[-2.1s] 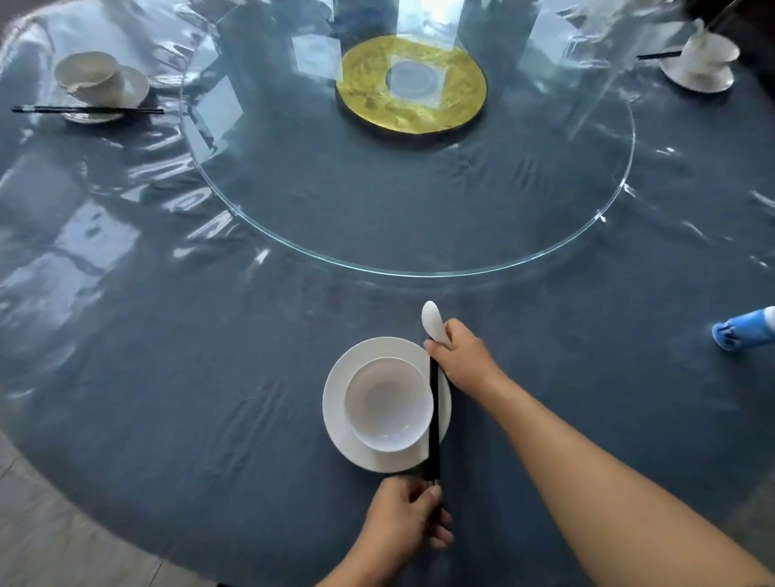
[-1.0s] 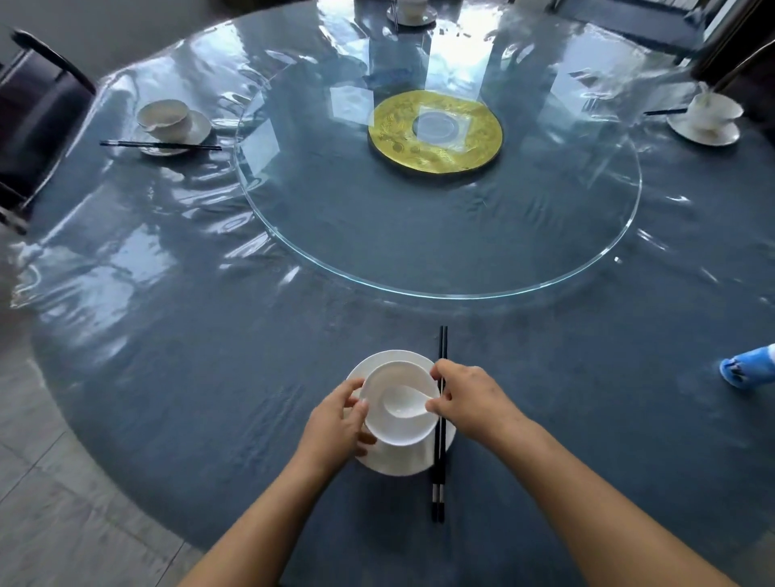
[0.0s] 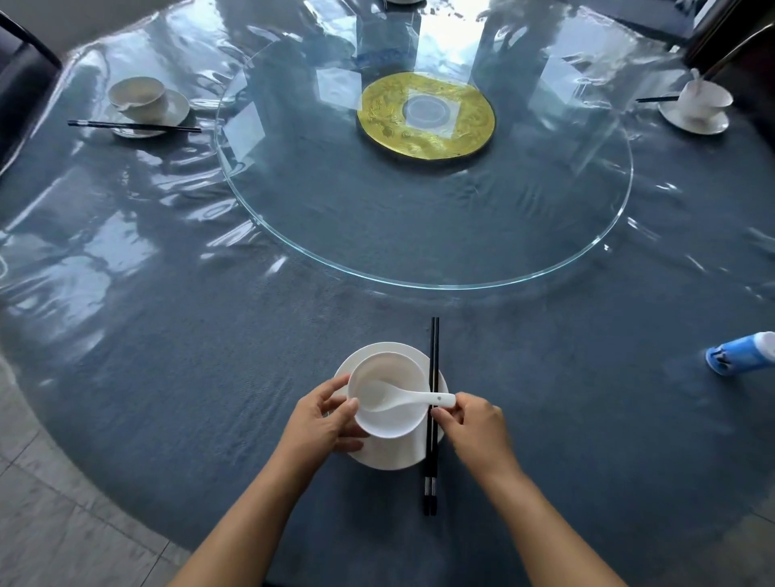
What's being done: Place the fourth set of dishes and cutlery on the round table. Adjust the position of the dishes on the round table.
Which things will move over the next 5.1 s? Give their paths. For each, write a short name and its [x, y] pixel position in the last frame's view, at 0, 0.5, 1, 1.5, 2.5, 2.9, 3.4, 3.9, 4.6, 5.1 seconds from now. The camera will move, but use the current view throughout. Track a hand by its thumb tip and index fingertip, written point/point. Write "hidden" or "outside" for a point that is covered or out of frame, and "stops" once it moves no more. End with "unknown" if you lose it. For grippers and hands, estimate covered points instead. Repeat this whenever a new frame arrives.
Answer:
small white plate: [391, 407] [391, 407] [391, 407] [405, 415] hidden hidden hidden hidden [394, 394] [394, 394]
left hand: [357, 399]/[358, 374] [355, 401]/[355, 374] [332, 404]/[329, 398] [343, 421]/[353, 409] outside outside outside outside [54, 16]/[80, 22] [139, 84]/[172, 76]
right hand: [435, 410]/[453, 427] [425, 406]/[435, 424] [447, 407]/[456, 426] [463, 427]/[467, 445] outside/[38, 366] outside outside outside [59, 65]/[58, 70] [135, 104]/[152, 106]

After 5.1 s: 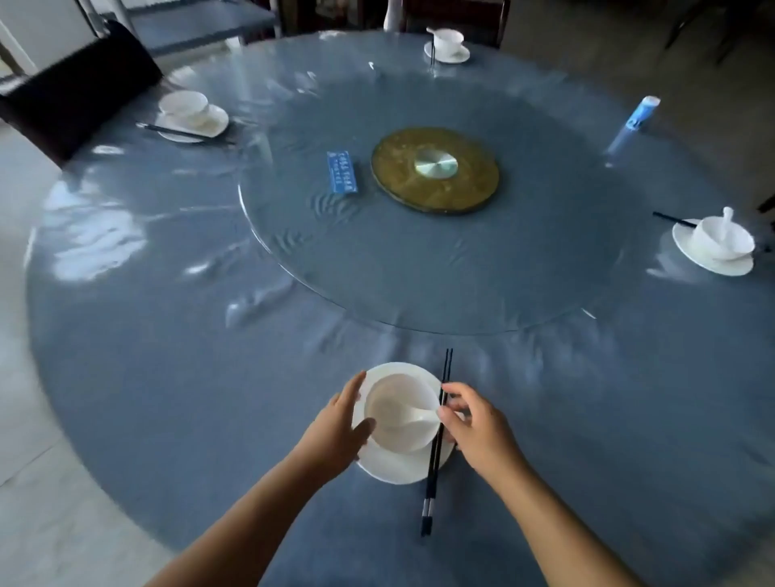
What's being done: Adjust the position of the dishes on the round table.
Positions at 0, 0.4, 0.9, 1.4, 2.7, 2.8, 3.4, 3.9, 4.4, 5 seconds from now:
small white plate: [402, 425] [402, 425] [402, 425] [399, 427] [405, 440] [406, 440] [412, 446] stops
left hand: [370, 421]/[363, 372] [367, 417]/[379, 377] [336, 410]/[338, 398] [343, 428]/[358, 391] [350, 437]/[364, 400] [352, 436]/[361, 411] [55, 538]/[63, 510] outside outside outside
right hand: [439, 413]/[439, 393] [440, 421]/[432, 397] [468, 429]/[462, 432] [461, 429]/[447, 427] [471, 453]/[466, 462] [477, 445]/[471, 456] [173, 465]/[196, 441] outside outside outside

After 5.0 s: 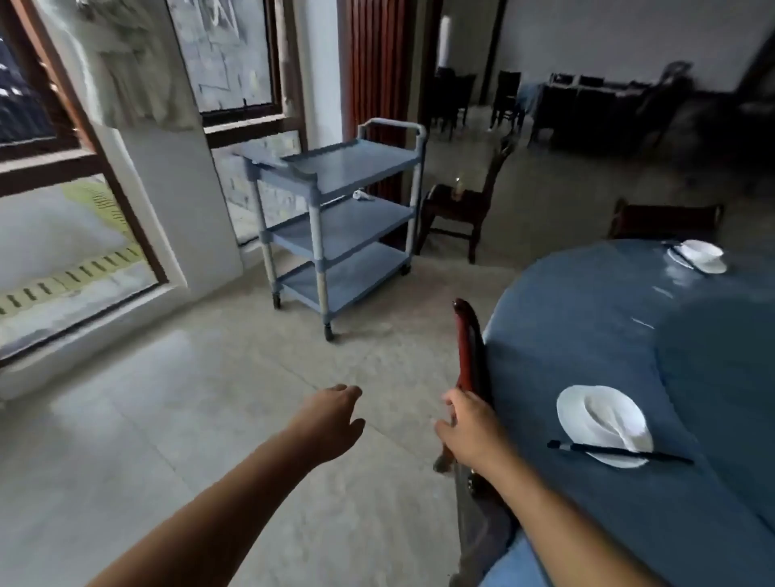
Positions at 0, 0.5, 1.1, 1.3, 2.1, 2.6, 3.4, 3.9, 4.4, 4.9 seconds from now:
left hand: [363, 416]/[358, 388] [514, 351]/[513, 345] [592, 403]/[614, 389] [589, 404]/[623, 398] [585, 387]/[599, 384] [576, 391]/[603, 392] [576, 353]/[587, 352] [482, 262]/[488, 260] [455, 207]/[459, 206] [508, 184]/[511, 184]
right hand: [434, 420]/[441, 406] [573, 400]/[591, 400] [625, 442]/[651, 451] [625, 439]/[648, 439] [619, 462]/[622, 458] [619, 460]/[627, 457] [656, 424]/[654, 432] [519, 279]/[531, 284] [484, 214]/[493, 218] [533, 191]/[541, 195]

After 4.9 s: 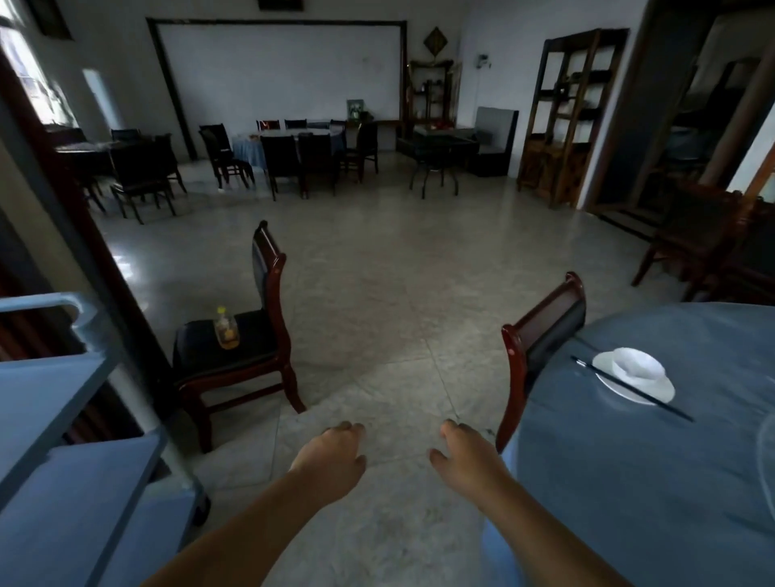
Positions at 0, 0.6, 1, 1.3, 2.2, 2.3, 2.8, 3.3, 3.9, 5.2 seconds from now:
left hand: [363, 453]/[362, 433] [373, 298]/[373, 294] [415, 256]/[417, 252] [461, 234]/[464, 231] [590, 268]/[605, 271] [596, 276]/[611, 280] [613, 312]/[627, 317] [637, 345]/[662, 353] [638, 354]/[656, 367] [644, 356]/[656, 367]
right hand: [426, 448]/[440, 438] [407, 301]/[418, 301] [444, 263]/[453, 264] [484, 245]/[492, 246] [584, 297]/[592, 303] [586, 304]/[593, 312] [602, 341]/[606, 352] [632, 366]/[642, 387] [634, 376]/[639, 381] [643, 375]/[641, 379]

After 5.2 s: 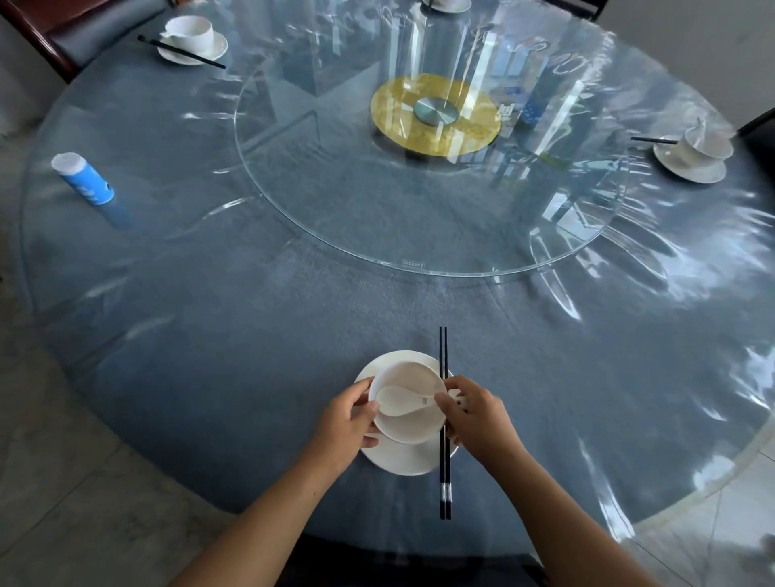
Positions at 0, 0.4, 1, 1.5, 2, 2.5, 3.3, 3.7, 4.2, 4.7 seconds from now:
small white plate: [407, 413] [408, 412] [406, 413] [405, 413] [404, 413] [407, 414] [421, 413] stops
left hand: [374, 400]/[380, 380] [344, 402]/[355, 399] [353, 404]/[357, 382] [352, 405]/[358, 381] [351, 407]/[357, 381] [353, 407]/[358, 381] [364, 406]/[374, 385] [366, 403]/[376, 383] [353, 386]/[361, 378] [394, 403]/[395, 368]
right hand: [440, 393]/[438, 394] [482, 397]/[471, 406] [452, 417]/[454, 436] [454, 417]/[449, 423] [464, 415]/[441, 404] [465, 405]/[466, 402] [476, 400]/[486, 416] [478, 404]/[489, 419] [503, 394]/[491, 406] [464, 398]/[456, 386]

